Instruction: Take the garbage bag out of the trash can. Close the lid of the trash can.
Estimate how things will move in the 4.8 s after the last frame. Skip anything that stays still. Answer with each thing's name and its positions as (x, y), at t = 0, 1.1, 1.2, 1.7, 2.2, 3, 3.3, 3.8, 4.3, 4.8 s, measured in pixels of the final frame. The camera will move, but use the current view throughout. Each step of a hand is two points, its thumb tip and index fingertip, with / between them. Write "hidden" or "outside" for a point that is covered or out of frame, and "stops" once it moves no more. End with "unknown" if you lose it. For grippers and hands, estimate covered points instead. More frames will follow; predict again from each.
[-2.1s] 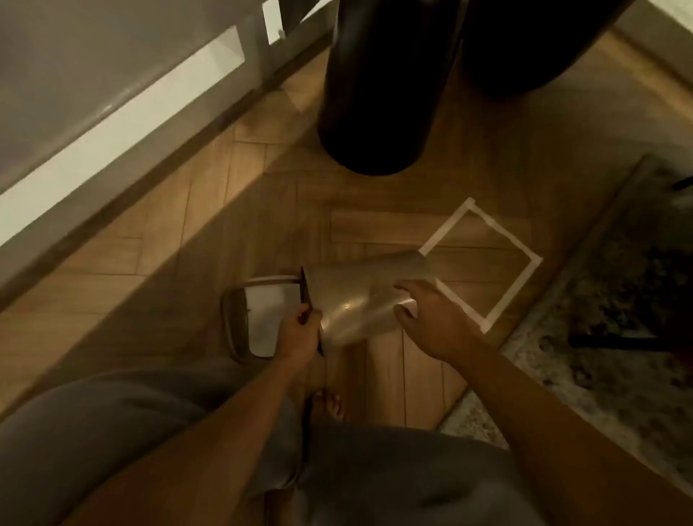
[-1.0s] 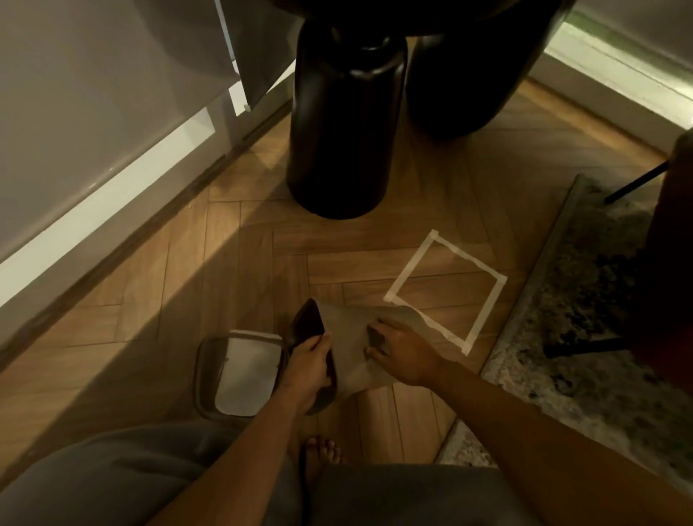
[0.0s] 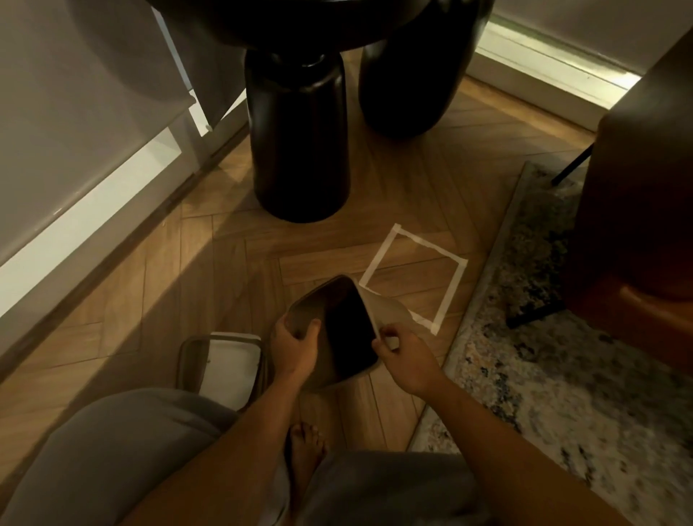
beige plastic trash can body: (346, 332) (373, 337) (375, 343) (378, 351) (381, 357) (384, 359) (383, 349) (376, 365) stops
left hand: (317, 319)/(292, 316) (359, 376)/(336, 299) (359, 387)/(338, 304) (341, 398)/(338, 310) (344, 398)/(349, 313) (350, 365)/(329, 307) (289, 330)/(259, 300) (200, 347)/(193, 344) (185, 357)/(174, 363) (179, 355)/(187, 362)
right hand: (375, 339)/(380, 333) (385, 397)/(405, 339) (390, 408)/(403, 354) (393, 421)/(399, 367) (394, 425)/(412, 365) (385, 385)/(431, 341) (318, 358)/(348, 305) (229, 353)/(249, 311) (230, 370)/(252, 335) (243, 356)/(257, 343)

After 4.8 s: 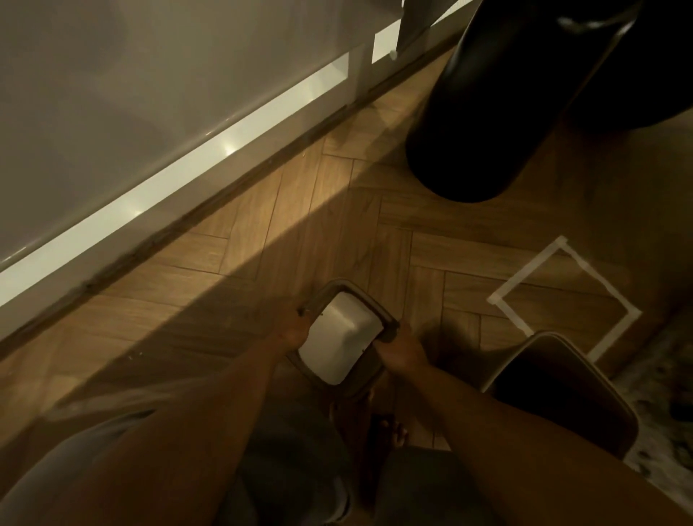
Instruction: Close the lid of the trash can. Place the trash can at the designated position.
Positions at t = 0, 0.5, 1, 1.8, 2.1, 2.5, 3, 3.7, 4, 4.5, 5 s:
beige trash can lid with white swing flap: (342, 338) (394, 303) (569, 359) outside outside outside outside (621, 442) (621, 439) (606, 428) (588, 429)
left hand: (308, 308)/(311, 316) (340, 250)/(346, 235) (466, 268)/(468, 251) outside/(630, 288) outside/(651, 279) outside/(684, 332) outside (654, 439)/(630, 330) (633, 435)/(601, 343) (579, 421)/(569, 353) (563, 418)/(539, 354)
right hand: (371, 334)/(383, 323) (436, 303)/(447, 284) (519, 415)/(520, 349) outside outside outside outside (612, 507)/(594, 524) (588, 512)/(580, 510) (595, 517)/(608, 474) (574, 517)/(592, 470)

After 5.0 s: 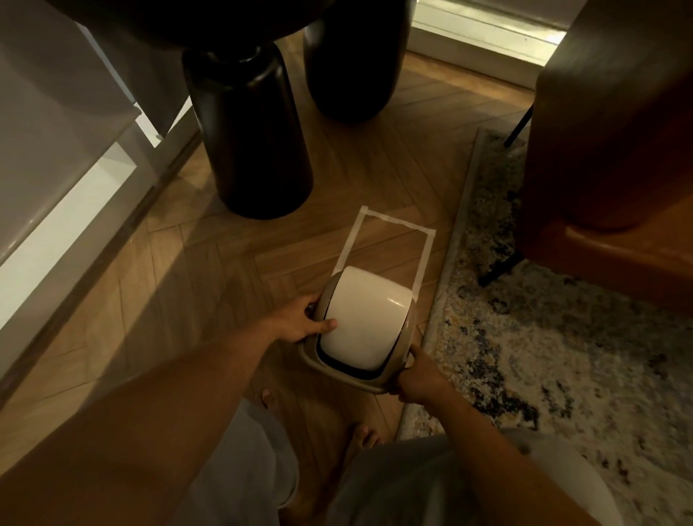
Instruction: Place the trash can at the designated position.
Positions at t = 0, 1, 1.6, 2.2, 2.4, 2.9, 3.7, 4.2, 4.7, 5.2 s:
beige plastic trash can body: (355, 367) hidden hidden hidden hidden hidden (364, 231) (357, 206) (356, 201) (367, 202)
beige trash can lid with white swing flap: (362, 323) (360, 328) (362, 328) (364, 334) (368, 331) (375, 302) (369, 195) (362, 165) (360, 156) (372, 159)
left hand: (337, 325)/(324, 295) (361, 283)/(349, 262) (357, 284)/(346, 266) (344, 343)/(314, 311) (338, 335)/(316, 313) (346, 307)/(325, 289) (342, 198)/(329, 194) (342, 166)/(327, 161) (340, 160)/(324, 154) (341, 158)/(338, 160)
right hand: (394, 385)/(402, 349) (392, 297)/(407, 282) (392, 297)/(404, 283) (362, 368)/(409, 327) (359, 378)/(412, 332) (368, 347)/(412, 304) (371, 232)/(402, 197) (367, 199)/(394, 166) (364, 190)/(391, 155) (388, 186)/(407, 175)

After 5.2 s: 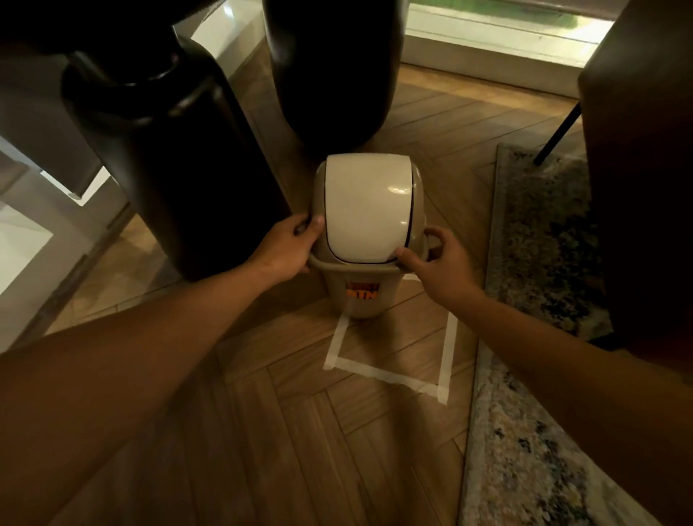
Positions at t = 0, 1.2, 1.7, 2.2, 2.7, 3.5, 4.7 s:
beige plastic trash can body: (365, 289) (423, 336) (424, 341) (419, 339) stops
beige trash can lid with white swing flap: (368, 210) (433, 257) (436, 261) (440, 261) (444, 263) (440, 258) (438, 258)
left hand: (321, 214)/(317, 213) (408, 313)/(372, 254) (396, 325)/(378, 253) (377, 304)/(373, 254) (407, 310)/(374, 220) (402, 317)/(383, 220) (406, 319)/(391, 225)
right hand: (396, 251)/(423, 229) (483, 299)/(504, 271) (477, 322)/(492, 279) (476, 349)/(495, 303) (462, 338)/(524, 265) (437, 329)/(494, 245) (438, 326)/(493, 249)

